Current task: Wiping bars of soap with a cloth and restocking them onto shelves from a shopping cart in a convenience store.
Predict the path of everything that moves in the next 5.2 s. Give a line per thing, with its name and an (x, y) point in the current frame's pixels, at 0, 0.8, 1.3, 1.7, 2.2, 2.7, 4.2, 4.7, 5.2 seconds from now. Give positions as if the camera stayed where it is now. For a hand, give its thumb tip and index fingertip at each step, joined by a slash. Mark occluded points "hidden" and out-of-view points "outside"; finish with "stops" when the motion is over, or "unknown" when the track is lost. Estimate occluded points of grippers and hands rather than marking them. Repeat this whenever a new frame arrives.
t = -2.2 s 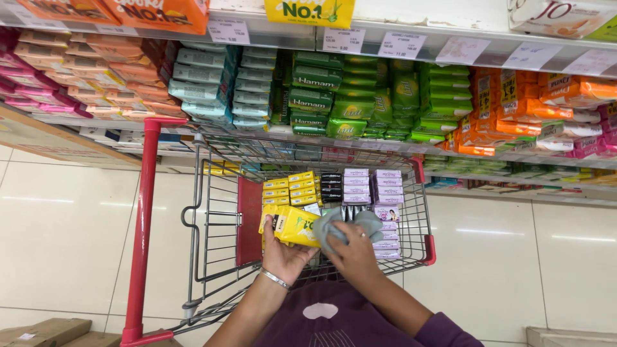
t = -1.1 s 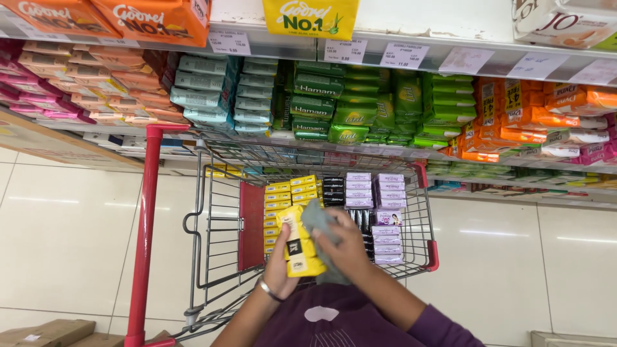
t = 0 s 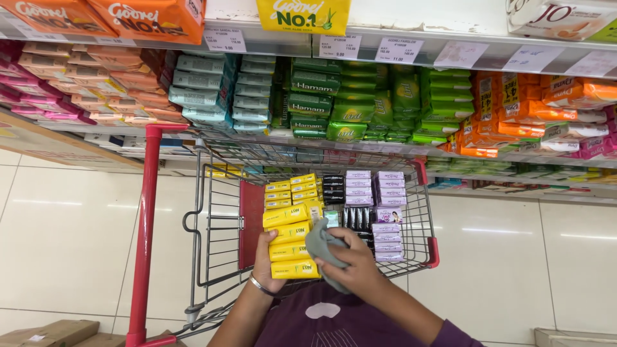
yellow Godrej No.1 soap multipack: (291, 242) (296, 243) (307, 236) (306, 230) (304, 223) (293, 212) (292, 219) (293, 244) (310, 283)
grey cloth: (327, 251) (327, 256) (345, 228) (340, 251) (335, 222) (334, 211) (324, 231) (318, 237) (338, 253)
left hand: (275, 230)/(299, 217) (278, 224)/(307, 218) (290, 221)/(312, 213) (285, 224)/(308, 217) (284, 223)/(305, 216) (289, 228)/(298, 211) (270, 215)/(298, 193) (289, 239)/(295, 205) (315, 297)/(301, 218)
right hand: (323, 257)/(326, 243) (325, 268)/(328, 251) (338, 242)/(344, 228) (309, 275)/(309, 267) (325, 231)/(330, 218) (325, 231)/(324, 221) (315, 222)/(314, 206) (317, 220)/(318, 204) (325, 254)/(317, 241)

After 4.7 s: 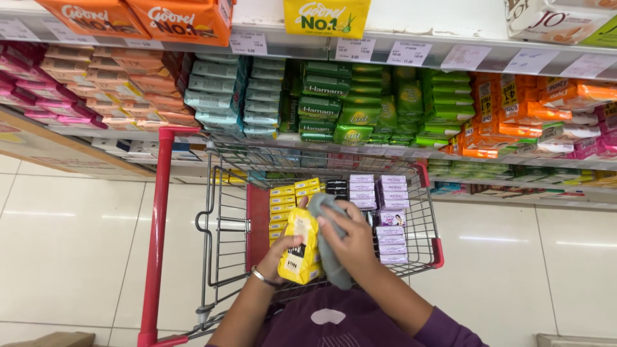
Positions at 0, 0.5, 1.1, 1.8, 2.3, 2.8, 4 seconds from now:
yellow Godrej No.1 soap multipack: (301, 246) (319, 282) (312, 275) (334, 240) (361, 242) (355, 233) (304, 158)
grey cloth: (329, 234) (347, 250) (346, 258) (370, 249) (425, 241) (412, 225) (412, 225)
left hand: (298, 239)/(302, 208) (325, 295)/(309, 219) (310, 266)/(309, 222) (331, 227)/(326, 224) (359, 223)/(365, 234) (342, 216)/(359, 225) (310, 188)/(266, 135)
right hand: (325, 220)/(326, 205) (333, 254)/(325, 242) (332, 243)/(330, 233) (374, 225)/(372, 219) (450, 236)/(461, 238) (359, 248)/(370, 225) (316, 196)/(323, 154)

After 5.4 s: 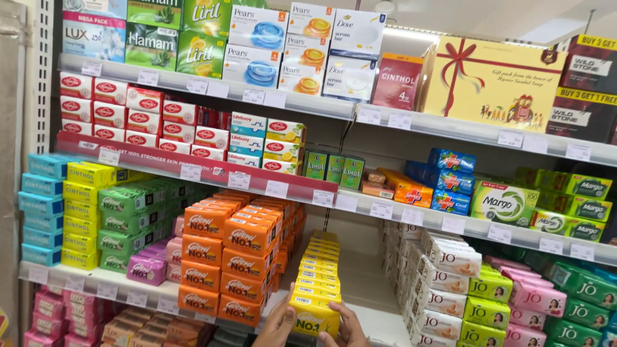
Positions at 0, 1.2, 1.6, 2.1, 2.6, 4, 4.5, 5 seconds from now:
yellow Godrej No.1 soap multipack: (315, 308) (320, 295) (318, 283) (321, 275) (320, 282) hidden hidden hidden
left hand: (291, 302)/(294, 284) (300, 287)/(301, 277) (306, 276)/(304, 286) (310, 270)/(309, 282) (313, 303)/(296, 284) outside outside outside
right hand: (324, 331)/(331, 306) (327, 308)/(335, 285) (325, 296)/(333, 274) (326, 286)/(334, 265) (328, 309)/(341, 287) outside outside outside

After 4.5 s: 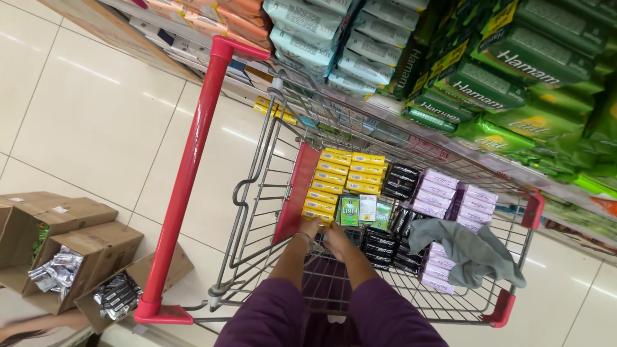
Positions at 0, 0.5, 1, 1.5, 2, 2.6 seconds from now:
yellow Godrej No.1 soap multipack: (318, 211) (318, 211) (313, 216) (312, 212) (308, 222) (375, 275)
left hand: (321, 218)/(317, 211) (310, 218)/(310, 217) (306, 214)/(313, 214) (300, 210)/(317, 221) (303, 212)/(312, 215) (352, 234)/(352, 238)
right hand: (323, 229)/(322, 220) (326, 228)/(325, 227) (319, 229)/(318, 228) (313, 224)/(313, 227) (316, 224)/(323, 223) (380, 239)/(365, 237)

